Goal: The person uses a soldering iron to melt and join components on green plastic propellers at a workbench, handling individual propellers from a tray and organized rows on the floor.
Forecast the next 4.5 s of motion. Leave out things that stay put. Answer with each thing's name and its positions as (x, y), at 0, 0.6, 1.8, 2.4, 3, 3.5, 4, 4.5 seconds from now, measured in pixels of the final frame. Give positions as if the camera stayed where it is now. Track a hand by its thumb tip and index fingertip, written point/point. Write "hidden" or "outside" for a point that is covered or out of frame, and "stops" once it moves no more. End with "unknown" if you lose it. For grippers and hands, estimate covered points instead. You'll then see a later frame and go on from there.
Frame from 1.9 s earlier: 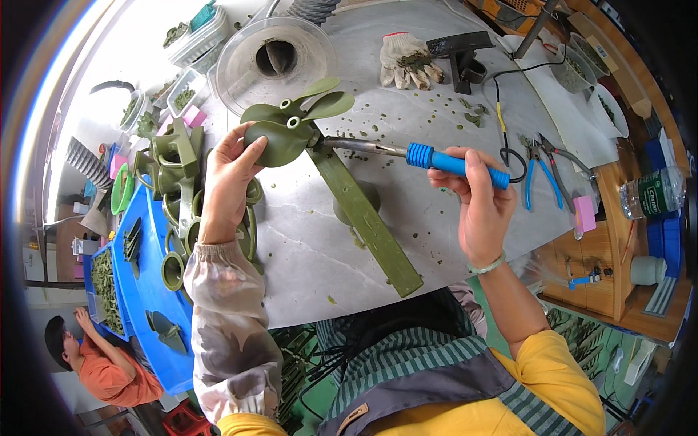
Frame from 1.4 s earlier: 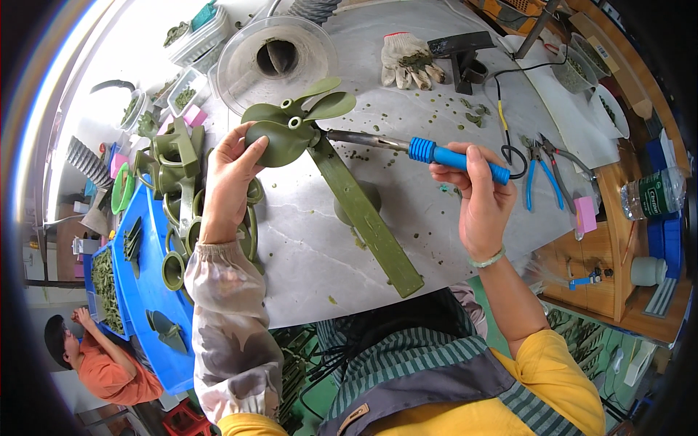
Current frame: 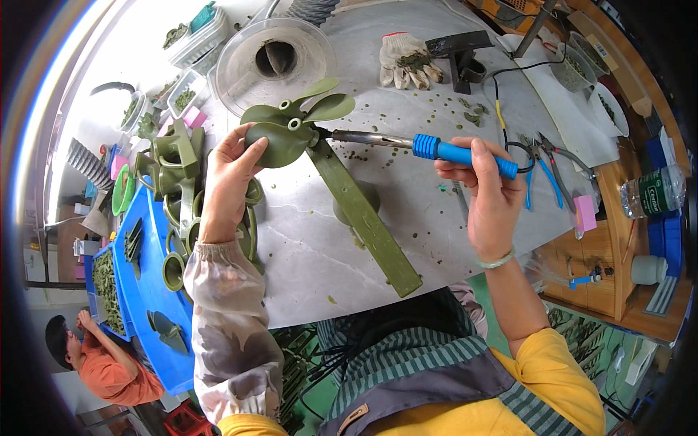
blue-handled soldering iron: (422, 145) (452, 147) (411, 114) (466, 139) (469, 166) (472, 175) (467, 187) (444, 182)
green plastic propeller: hidden hidden hidden (163, 331) (174, 331) (157, 326) (298, 175) (310, 149)
left hand: (261, 140)/(259, 124) (263, 137)/(263, 124) (416, 293)/(419, 268) (169, 338)/(157, 334) (188, 332)/(170, 331) (152, 343)/(145, 337) (256, 199)/(253, 179) (273, 162)/(270, 146)
right hand: (481, 146)/(461, 143) (521, 140)/(497, 139) (474, 75)/(457, 84) (550, 129)/(525, 121) (558, 149)/(530, 147) (557, 161)/(529, 161) (547, 184)/(518, 182) (516, 183)/(490, 182)

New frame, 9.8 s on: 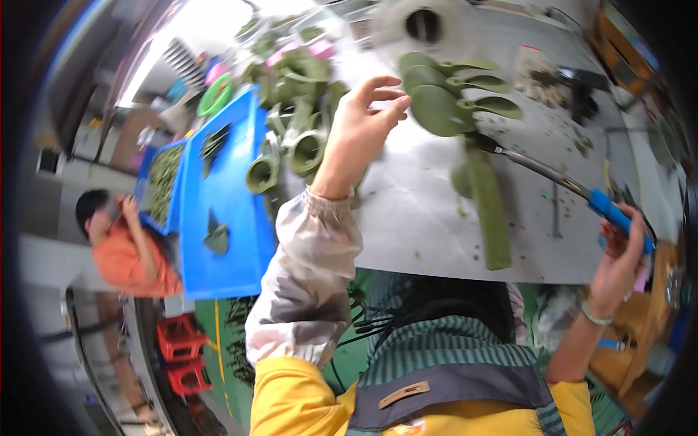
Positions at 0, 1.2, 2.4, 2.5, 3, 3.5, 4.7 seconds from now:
blue-handled soldering iron: (585, 193) (578, 212) (567, 205) (567, 206) (564, 207) stops
green plastic propeller: (216, 233) (369, 160) (459, 133) stops
left hand: (401, 104)/(395, 87) (313, 179)/(311, 158) (425, 132)/(425, 117) stops
right hand: (637, 220)/(621, 206) (634, 236)/(619, 227) (612, 229)/(594, 221) stops

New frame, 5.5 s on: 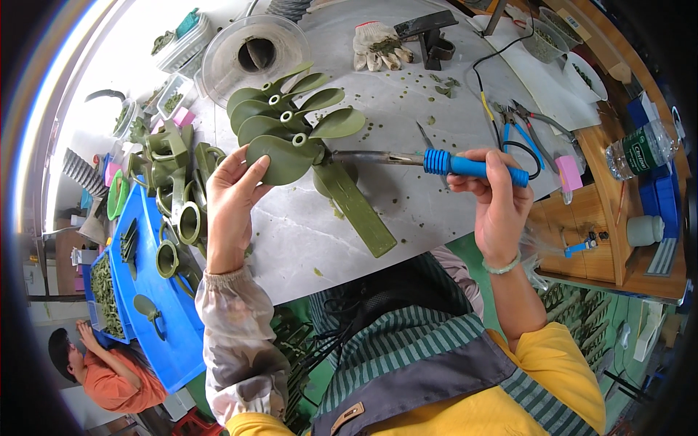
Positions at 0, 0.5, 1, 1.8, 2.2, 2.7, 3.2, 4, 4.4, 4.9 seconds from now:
blue-handled soldering iron: (430, 160) (429, 155) (429, 160) (433, 154) (460, 157) (480, 161) (492, 168) (481, 184) (471, 193) (461, 185)
green plastic propeller: (152, 313) (152, 313) (152, 313) (152, 313) (152, 313) (152, 313) (152, 313) (227, 217) (318, 178) (320, 173)
left hand: (264, 158)/(264, 144) (264, 158)/(263, 145) (264, 158)/(263, 145) (265, 158)/(264, 145) (269, 155)/(267, 143) (220, 176)/(220, 163) (154, 320)/(154, 322) (201, 263)/(191, 238) (275, 200)/(271, 179) (279, 189)/(276, 169)
right hand: (497, 154)/(469, 159) (496, 150)/(469, 153) (496, 153)/(469, 157) (501, 150)/(475, 152) (533, 154)/(508, 155) (555, 162)/(534, 154) (566, 166)/(545, 159) (560, 179)/(540, 179) (547, 189)/(521, 188) (533, 185)/(506, 186)

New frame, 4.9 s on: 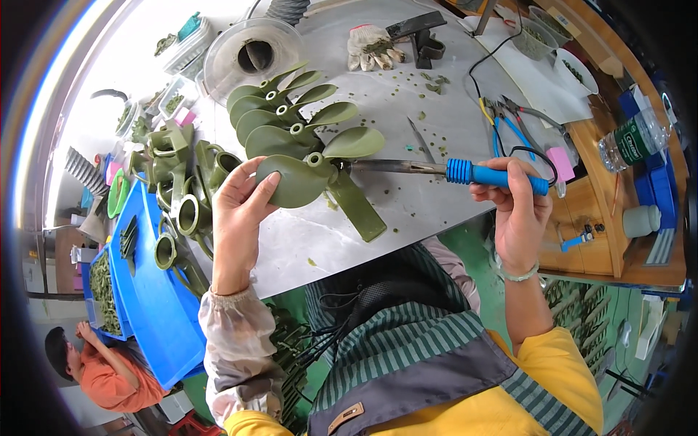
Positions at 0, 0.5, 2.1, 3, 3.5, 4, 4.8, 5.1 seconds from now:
blue-handled soldering iron: (447, 169) (445, 176) (446, 173) (446, 180) (443, 175) (445, 181) (443, 183) (444, 176)

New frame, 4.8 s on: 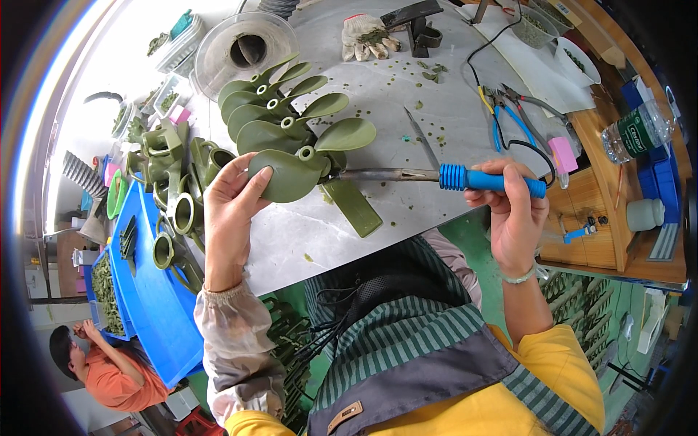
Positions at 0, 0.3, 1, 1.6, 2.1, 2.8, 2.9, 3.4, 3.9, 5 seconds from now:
blue-handled soldering iron: (441, 175) (441, 168) (481, 171) (508, 172) (517, 211) (499, 217) (501, 219) (505, 219) (510, 210) (498, 203)
left hand: (267, 170)/(264, 155) (267, 170)/(265, 155) (262, 169)/(261, 155) (129, 254)/(129, 254) (130, 246)/(122, 229) (165, 216)/(155, 197) (176, 209)/(166, 189) (192, 198)/(181, 177) (196, 193)/(186, 172) (148, 309)/(139, 290)
right hand: (515, 168)/(486, 170) (514, 163)/(486, 166) (556, 166)/(533, 165) (579, 172)/(562, 165) (605, 218)/(582, 210) (583, 226)/(558, 218) (576, 221)/(553, 214) (567, 208)/(547, 204) (564, 203)/(546, 193) (573, 195)/(554, 193)

